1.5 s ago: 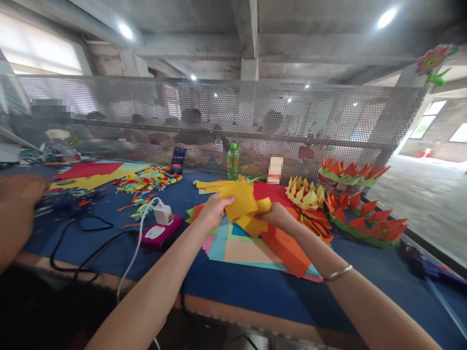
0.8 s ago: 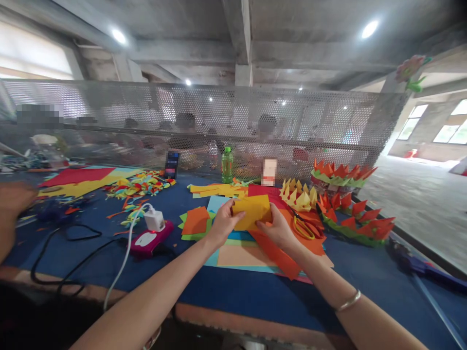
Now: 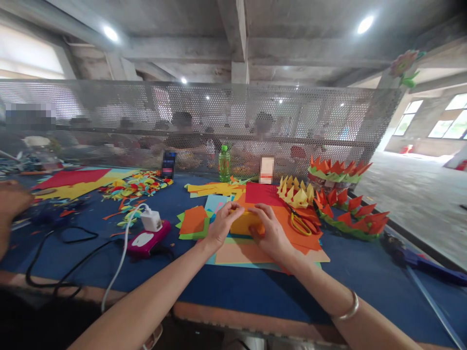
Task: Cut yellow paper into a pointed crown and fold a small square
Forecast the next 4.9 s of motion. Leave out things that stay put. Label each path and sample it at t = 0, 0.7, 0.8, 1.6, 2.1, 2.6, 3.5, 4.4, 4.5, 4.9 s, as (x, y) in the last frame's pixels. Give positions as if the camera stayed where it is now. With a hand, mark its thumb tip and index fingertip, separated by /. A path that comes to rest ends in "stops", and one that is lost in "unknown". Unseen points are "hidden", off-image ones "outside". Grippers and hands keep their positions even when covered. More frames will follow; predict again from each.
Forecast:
stack of yellow paper squares: (246, 223) (247, 223) (249, 220) (235, 201) (240, 215) (237, 214) stops
left hand: (243, 211)/(242, 211) (247, 217)/(247, 214) (246, 223)/(247, 214) (237, 210)/(235, 204) (239, 216)/(243, 214) (280, 272)/(286, 259) (247, 227)/(249, 226) unknown
right hand: (256, 227)/(250, 208) (255, 226)/(253, 221) (259, 223)/(256, 220) (278, 206)/(276, 202) (274, 230)/(273, 230) stops

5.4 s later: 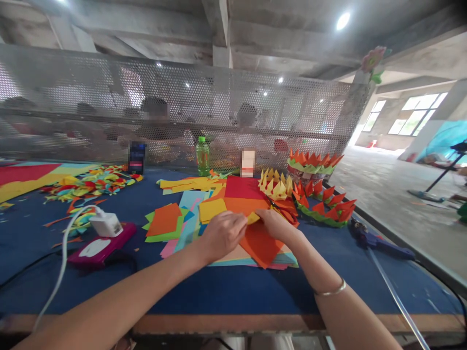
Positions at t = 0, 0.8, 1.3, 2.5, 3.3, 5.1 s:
single yellow paper square: (250, 219) (248, 223) (278, 289) (247, 229) stops
left hand: (244, 225)/(245, 225) (241, 229)/(246, 226) (265, 273)/(273, 287) (242, 237)/(250, 236) (240, 241)/(250, 241) (242, 242)/(249, 244)
right hand: (259, 224)/(256, 224) (264, 220)/(254, 220) (260, 218)/(255, 218) (252, 217)/(248, 218) (276, 195)/(278, 196) (326, 208)/(326, 206)

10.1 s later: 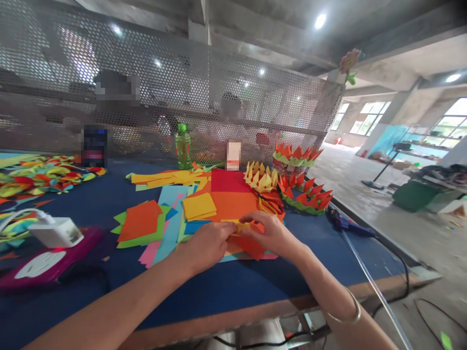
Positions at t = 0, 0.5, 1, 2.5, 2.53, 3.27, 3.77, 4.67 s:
single yellow paper square: (236, 227) (237, 228) (243, 234) (246, 238) (247, 237) (244, 240) (242, 245) (242, 244)
left hand: (228, 235)/(237, 236) (227, 238)/(238, 235) (229, 240)/(234, 242) (237, 247)/(242, 248) (237, 247)/(243, 247) (235, 249)/(243, 248) (232, 243)/(239, 242) (235, 265)/(249, 252)
right hand: (242, 231)/(240, 224) (260, 238)/(249, 240) (263, 240)/(256, 247) (268, 249)/(253, 244) (268, 249)/(253, 244) (265, 245)/(255, 247) (261, 250)/(257, 248) (258, 242)/(254, 242)

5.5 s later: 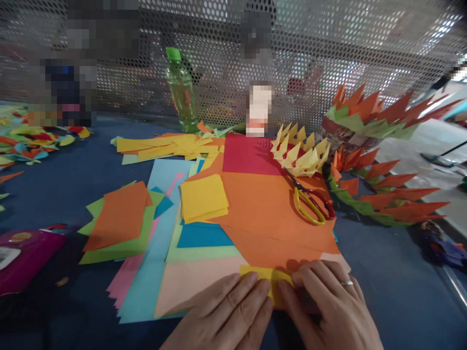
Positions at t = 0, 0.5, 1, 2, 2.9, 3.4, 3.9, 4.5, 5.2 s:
single yellow paper square: (266, 285) (269, 286) (270, 283) (267, 288) (267, 288) (267, 295) (265, 296) (272, 314) (263, 302)
left hand: (245, 322)/(272, 305) (250, 331)/(272, 306) unknown
right hand: (288, 287)/(298, 295) (289, 285)/(300, 266) (280, 290)/(294, 259) (300, 292)/(301, 258) (289, 291)/(287, 256) (314, 290)/(302, 260) (286, 290)/(270, 273) (299, 286)/(285, 293) (298, 288)/(275, 286)

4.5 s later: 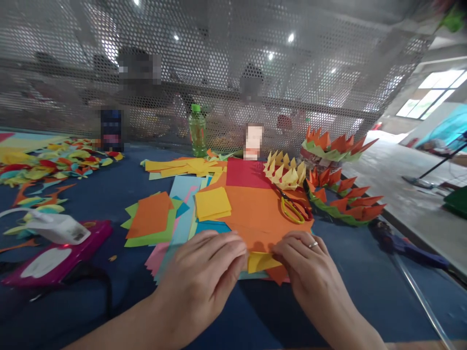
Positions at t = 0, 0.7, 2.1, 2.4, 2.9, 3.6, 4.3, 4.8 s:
single yellow paper square: (262, 262) (257, 261) (254, 250) (252, 249) (251, 247) stops
left hand: (241, 256)/(253, 251) (252, 251)/(256, 255) (240, 265)/(253, 266) (237, 272)/(251, 271) (235, 273)/(251, 270) (232, 275)/(251, 270) (239, 275)/(253, 270) (242, 274)/(252, 269)
right hand: (280, 252)/(272, 259) (279, 251)/(265, 252) (270, 264)/(263, 265) (267, 270)/(265, 270) (265, 259)/(266, 268) (261, 252)/(263, 266) (263, 252)/(264, 264) (260, 257)/(266, 259)

